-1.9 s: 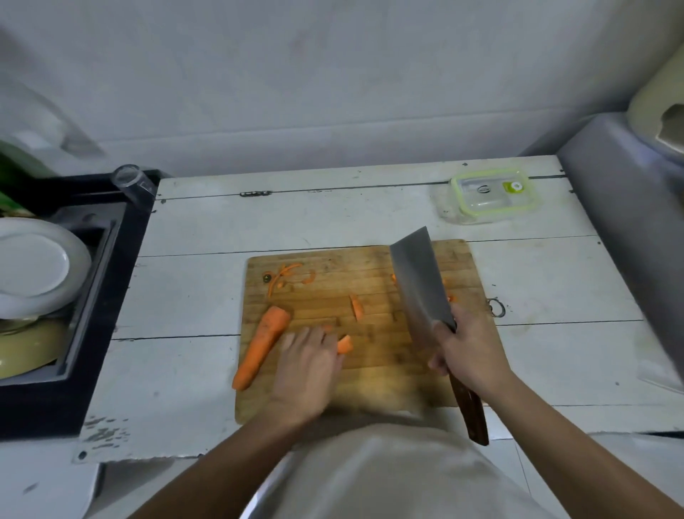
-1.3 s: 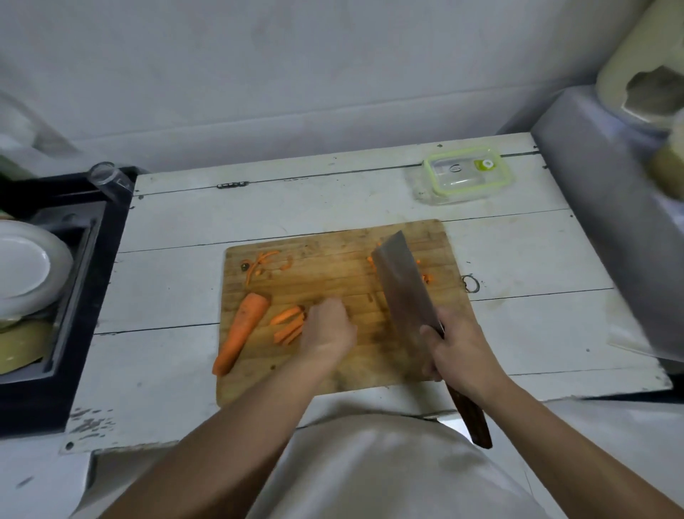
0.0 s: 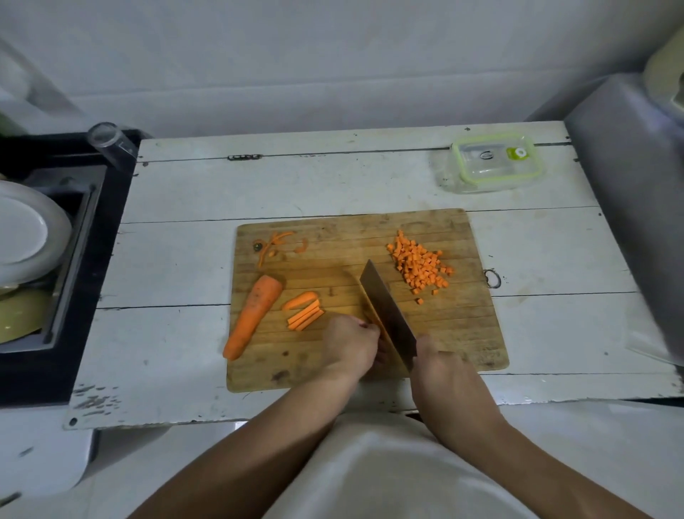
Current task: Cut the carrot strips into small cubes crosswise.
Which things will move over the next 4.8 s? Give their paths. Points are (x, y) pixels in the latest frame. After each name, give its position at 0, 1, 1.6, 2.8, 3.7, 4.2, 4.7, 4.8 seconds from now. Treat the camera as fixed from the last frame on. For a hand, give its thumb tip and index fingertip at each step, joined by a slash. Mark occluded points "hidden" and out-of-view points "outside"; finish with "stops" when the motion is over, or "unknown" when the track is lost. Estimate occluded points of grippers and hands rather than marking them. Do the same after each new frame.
cleaver with wooden handle: (391, 318) (396, 308) (386, 324) (448, 311) (467, 305) (448, 305) (436, 295) (439, 294)
bunch of carrot strips: (306, 316) (306, 316) (306, 316) (306, 316) (306, 316) (306, 316) (319, 327) (323, 329)
thin carrot slice: hidden (374, 322) hidden (379, 310) (380, 325) (350, 303) stops
left hand: (372, 325)/(382, 337) (373, 325)/(378, 332) (374, 326)/(377, 330) (384, 294)/(393, 291) (378, 326)/(390, 315) (322, 292)/(318, 277) (313, 325)/(310, 308) (309, 333)/(309, 321)
right hand: (428, 376)/(420, 367) (431, 347)/(427, 342) (455, 413)/(437, 376) (458, 328)/(458, 327) (478, 323)/(470, 323) (460, 319)/(451, 312) (453, 313)/(443, 310) (456, 311)/(447, 307)

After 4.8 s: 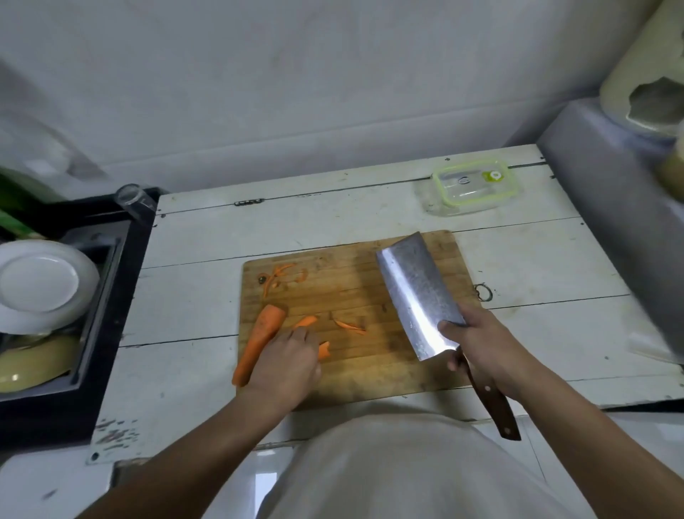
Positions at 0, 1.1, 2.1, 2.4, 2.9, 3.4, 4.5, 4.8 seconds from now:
cleaver with wooden handle: (426, 307) (438, 312) (384, 295) (380, 311) (386, 324) (369, 313) (386, 327) (372, 326)
bunch of carrot strips: (323, 350) (359, 325) (361, 327) (361, 328) (364, 325) (365, 325) (360, 325) (358, 324)
thin carrot slice: (347, 324) hidden (364, 313) hidden hidden hidden hidden hidden
left hand: (311, 355)/(310, 345) (358, 330)/(359, 311) (359, 337)/(359, 319) (359, 337)/(360, 320) (358, 338)/(362, 324) (353, 336)/(360, 329) (353, 341)/(359, 331) (351, 339)/(359, 337)
right hand: (443, 322)/(436, 319) (460, 332)/(451, 332) (415, 317)/(404, 305) (411, 336)/(402, 328) (439, 373)/(416, 351) (417, 367)/(400, 345) (427, 370)/(419, 362) (423, 377)/(404, 354)

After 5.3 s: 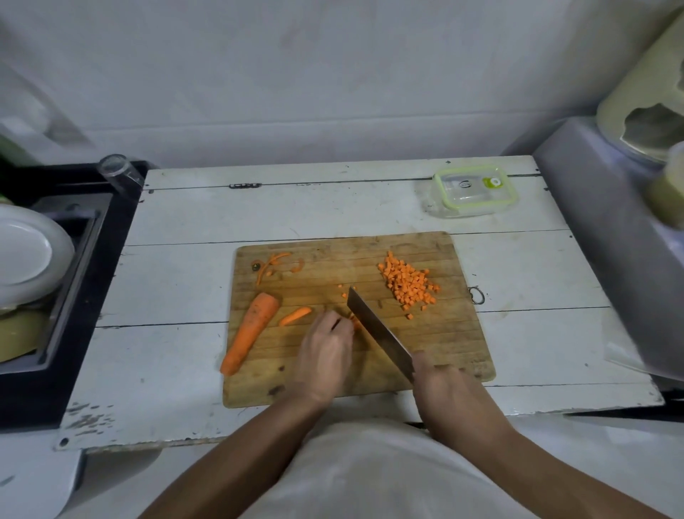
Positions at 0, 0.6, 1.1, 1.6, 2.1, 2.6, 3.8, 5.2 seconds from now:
cleaver with wooden handle: (384, 336) (393, 333) (378, 339) (375, 317) (360, 325) (368, 334) (362, 317) (370, 334)
bunch of carrot strips: (355, 322) (351, 324) (351, 326) stops
left hand: (346, 336)/(352, 334) (344, 336)/(351, 327) (342, 339)/(349, 337) (345, 333)/(349, 329) (337, 336)/(348, 332) (335, 330)/(336, 329) (340, 321)/(342, 324) (340, 323)/(342, 326)
right hand: (426, 379)/(415, 363) (428, 375)/(422, 365) (425, 380)/(410, 370) (405, 359)/(400, 350) (404, 368)/(390, 354) (400, 366)/(395, 357) (390, 357)/(387, 346) (408, 368)/(397, 359)

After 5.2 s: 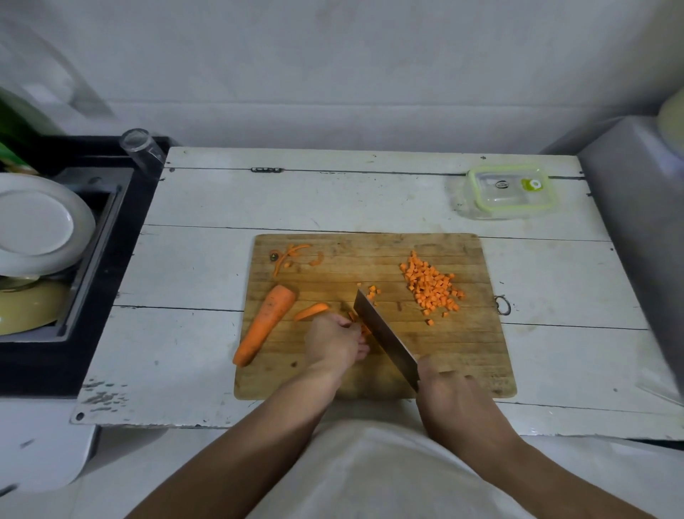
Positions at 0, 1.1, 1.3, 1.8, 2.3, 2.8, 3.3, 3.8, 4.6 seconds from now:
cleaver with wooden handle: (389, 340) (379, 328) (390, 335) (391, 340) (393, 343) (396, 342) (373, 334) (383, 350) (426, 328)
bunch of carrot strips: (364, 331) (360, 333) (361, 331) (362, 333) (358, 330) (362, 329) (369, 306) stops
left hand: (357, 323)/(359, 327) (358, 332)/(357, 337) (345, 332)/(348, 334) (353, 316)/(354, 319) (342, 323)/(347, 327) (350, 327)/(355, 333) (347, 326)/(351, 333) (340, 335)/(344, 333) (351, 307)/(354, 295)
right hand: (427, 381)/(415, 369) (412, 370)/(408, 359) (419, 369)/(419, 366) (416, 371)/(416, 367) (422, 374)/(422, 370) (428, 381)/(423, 374) (416, 382)/(404, 365) (423, 386)/(415, 378) (451, 359)/(454, 367)

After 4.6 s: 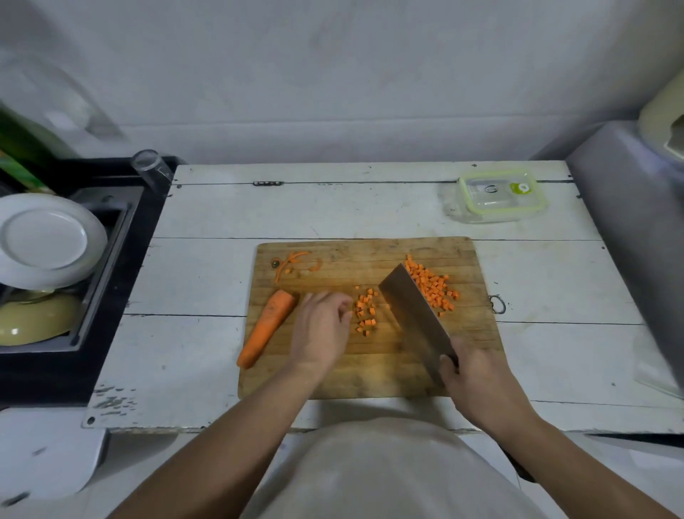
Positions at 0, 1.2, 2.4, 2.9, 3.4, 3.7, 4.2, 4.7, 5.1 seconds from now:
cleaver with wooden handle: (420, 324) (362, 328) (453, 305) (478, 321) (485, 326) (476, 327) (476, 337) (461, 341) (464, 344)
bunch of carrot strips: (366, 310) (366, 305) (425, 309) hidden hidden hidden hidden hidden hidden
thick carrot stick: hidden (306, 321) hidden (371, 336) stops
left hand: (348, 308)/(351, 297) (305, 325)/(303, 321) (336, 292)/(349, 275) (436, 317)/(443, 298) (437, 309)/(458, 293) (405, 311)/(433, 320) (409, 290)/(432, 283) (454, 284)/(453, 291) (450, 281)/(434, 291)
right hand: (445, 353)/(447, 361) (394, 359)/(390, 353) (533, 357)/(513, 338) (518, 342)/(502, 327) (524, 341)/(507, 327) (544, 344)/(515, 324) (535, 344)/(515, 332) (516, 343)/(504, 333) (537, 379)/(523, 361)

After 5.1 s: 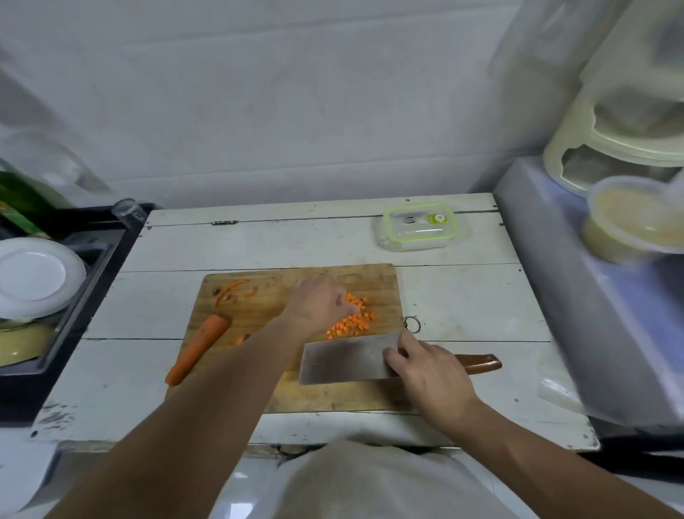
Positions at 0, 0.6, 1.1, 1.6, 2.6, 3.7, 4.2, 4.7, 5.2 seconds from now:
cleaver with wooden handle: (358, 358) (302, 331) (305, 331) (282, 331) (276, 342) (281, 351) (283, 351) (274, 339) (270, 339)
thick carrot stick: (242, 339) (227, 343) (264, 343) (264, 344) (274, 344) stops
left hand: (353, 302)/(337, 311) (243, 346)/(235, 345) (247, 354)/(253, 344) (257, 363)/(268, 351) (269, 377)/(277, 347) (268, 378)/(277, 349) (267, 377)/(275, 347) (268, 375)/(275, 348) (263, 382)/(267, 351)
right hand: (424, 391)/(408, 373) (326, 369)/(320, 358) (318, 357)/(316, 359) (302, 357)/(305, 358) (301, 378)/(300, 372) (309, 392)/(302, 375) (316, 405)/(303, 380) (297, 371)/(294, 359) (287, 363)/(293, 364)

